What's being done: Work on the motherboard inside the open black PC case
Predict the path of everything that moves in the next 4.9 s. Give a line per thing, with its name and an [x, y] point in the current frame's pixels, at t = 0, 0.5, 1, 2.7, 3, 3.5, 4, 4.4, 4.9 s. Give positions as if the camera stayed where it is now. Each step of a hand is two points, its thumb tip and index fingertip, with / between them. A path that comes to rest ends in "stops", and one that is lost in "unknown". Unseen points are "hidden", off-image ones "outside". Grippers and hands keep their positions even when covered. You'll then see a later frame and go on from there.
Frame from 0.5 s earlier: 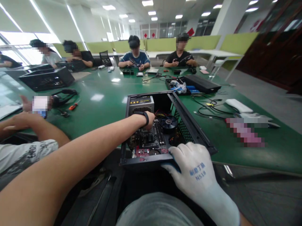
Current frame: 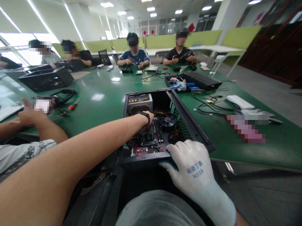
open black PC case: [160, 127] [160, 127] [160, 127] [160, 126] [156, 113] [150, 91] [154, 104] [159, 124] [159, 125]
left hand: [147, 132]/[148, 123] [146, 133]/[148, 122] [145, 133]/[148, 124] [160, 114]/[152, 113] [148, 87]/[145, 88] [136, 87]/[137, 89] [145, 95]/[145, 89] [148, 123]/[149, 120] [145, 131]/[148, 124]
right hand: [164, 160]/[169, 152] [163, 160]/[169, 152] [164, 160]/[170, 151] [163, 157]/[169, 149] [158, 126]/[165, 119] [152, 95]/[155, 90] [153, 114]/[159, 109] [161, 152]/[166, 144] [161, 156]/[166, 147]

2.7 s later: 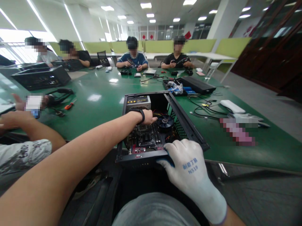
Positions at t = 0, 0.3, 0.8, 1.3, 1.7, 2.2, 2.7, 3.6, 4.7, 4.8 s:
open black PC case: [158, 127] [154, 115] [149, 93] [152, 106] [156, 125] stops
left hand: [157, 116]/[150, 114] [147, 89]/[143, 90] [135, 89]/[136, 91] [144, 97]/[144, 92] [146, 125]/[147, 122] [143, 132]/[145, 125] [145, 132]/[145, 124] [143, 130]/[144, 124] unknown
right hand: [160, 158]/[166, 150] [156, 127]/[163, 121] [150, 97]/[153, 92] [151, 116]/[157, 111] [158, 153]/[163, 145] [158, 157]/[163, 148] stops

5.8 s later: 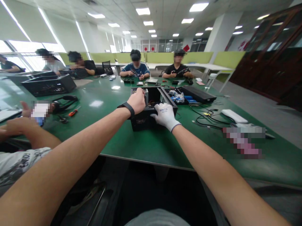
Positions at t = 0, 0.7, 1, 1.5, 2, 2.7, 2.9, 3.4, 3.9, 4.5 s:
open black PC case: [153, 109] [153, 106] [156, 122] [160, 139] [160, 141] [160, 141] [160, 141] [160, 142] [160, 142] [153, 109]
left hand: [143, 97]/[145, 95] [142, 99]/[142, 96] [150, 116]/[149, 110] [148, 139]/[149, 134] [146, 145]/[146, 134] [148, 144]/[146, 134] [146, 145]/[147, 135] [153, 143]/[148, 135] [158, 128]/[152, 127] [149, 101]/[146, 110]
right hand: [152, 115]/[157, 109] [150, 112]/[155, 108] [155, 136]/[161, 130] [162, 175]/[167, 165] [163, 178]/[167, 167] [162, 177]/[167, 166] [162, 178]/[167, 166] [163, 177]/[168, 167] [162, 176]/[168, 167] [154, 114]/[159, 108]

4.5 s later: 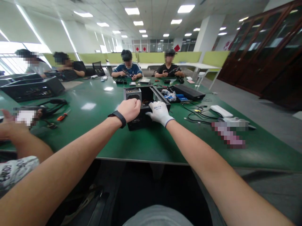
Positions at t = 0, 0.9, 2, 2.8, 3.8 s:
open black PC case: [145, 109] [150, 116] [156, 137] stops
left hand: [140, 101]/[138, 109] [144, 107]/[142, 105] [143, 140]/[142, 132] [140, 141]/[142, 132] [140, 141]/[141, 133]
right hand: [147, 113]/[151, 107] [149, 127]/[155, 121] [158, 169]/[163, 160] stops

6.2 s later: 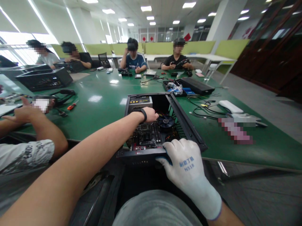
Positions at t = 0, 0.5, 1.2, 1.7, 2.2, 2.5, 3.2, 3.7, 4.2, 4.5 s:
open black PC case: [159, 127] [154, 106] [151, 94] [155, 117] [160, 130] stops
right hand: [160, 156]/[166, 149] [154, 112]/[160, 107] [150, 101]/[154, 96] [155, 132]/[161, 126] [160, 164]/[165, 157] [160, 164]/[165, 156] [160, 165]/[165, 156] [160, 164]/[164, 155] [160, 165]/[166, 157] [161, 164]/[166, 157]

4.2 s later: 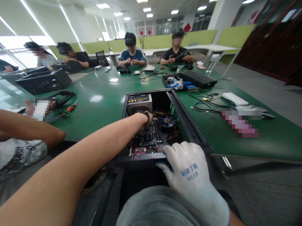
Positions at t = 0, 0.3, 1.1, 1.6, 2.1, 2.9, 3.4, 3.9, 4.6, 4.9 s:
open black PC case: [159, 127] [159, 128] [159, 127] [159, 127] [154, 109] [152, 94] [156, 115] [159, 125] stops
left hand: [148, 132]/[147, 125] [147, 132]/[147, 124] [149, 133]/[148, 126] [155, 121]/[151, 117] [144, 91]/[145, 91] [138, 88]/[138, 86] [151, 112]/[151, 108] [146, 131]/[148, 123] stops
right hand: [161, 162]/[166, 154] [161, 162]/[167, 155] [161, 162]/[167, 154] [162, 161]/[167, 153] [155, 120]/[162, 114] [150, 100]/[156, 95] [158, 132]/[164, 125] [163, 157]/[168, 148] stops

